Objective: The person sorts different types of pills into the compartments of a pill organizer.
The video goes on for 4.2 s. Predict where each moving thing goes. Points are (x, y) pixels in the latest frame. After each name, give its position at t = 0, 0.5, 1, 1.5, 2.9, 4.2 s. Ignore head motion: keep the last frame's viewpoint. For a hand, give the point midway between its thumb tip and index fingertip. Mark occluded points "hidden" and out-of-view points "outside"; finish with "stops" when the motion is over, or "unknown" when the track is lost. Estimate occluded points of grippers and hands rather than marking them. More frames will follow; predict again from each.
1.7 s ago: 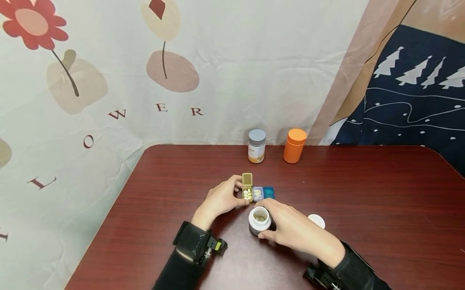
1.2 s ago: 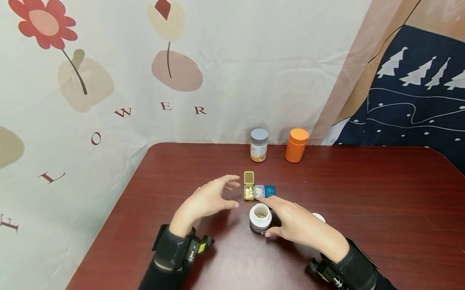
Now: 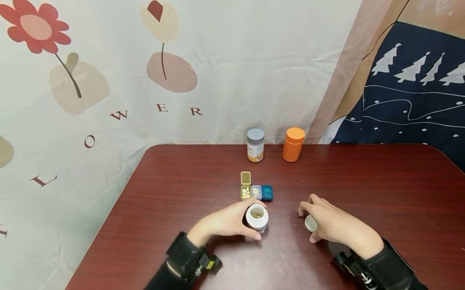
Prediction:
white bottle cap: (311, 223) (311, 222) (292, 206) (264, 200) (257, 213) (255, 213)
right hand: (307, 231) (308, 228) (286, 211) (261, 200) (256, 216) (255, 214)

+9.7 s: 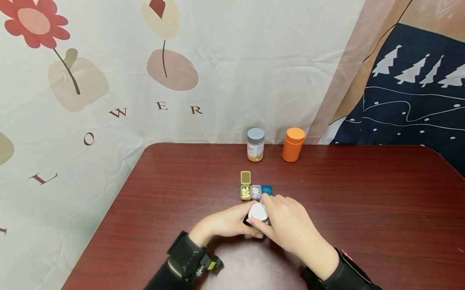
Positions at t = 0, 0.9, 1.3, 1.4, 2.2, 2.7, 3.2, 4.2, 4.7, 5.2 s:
white pill bottle with blue label: (258, 220) (259, 220) (259, 220) (259, 221) (256, 221) (255, 221) (223, 207) (173, 157) stops
white bottle cap: (259, 211) (259, 212) (260, 212) (260, 213) (258, 213) (257, 213) (220, 199) (169, 149) stops
left hand: (266, 227) (265, 227) (267, 225) (268, 223) (269, 227) (265, 230) (231, 211) (171, 155) (202, 164) (246, 189)
right hand: (259, 216) (260, 218) (257, 213) (259, 214) (256, 215) (252, 213) (253, 208) (257, 208) (264, 202) (264, 204)

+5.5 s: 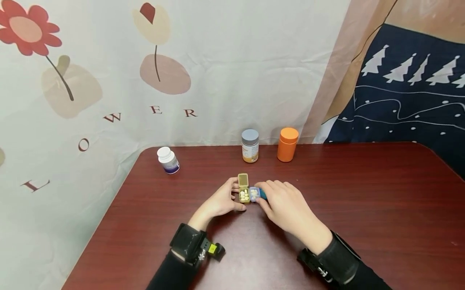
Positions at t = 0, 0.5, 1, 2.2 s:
right hand: (257, 195) (243, 183) (241, 200) (239, 206)

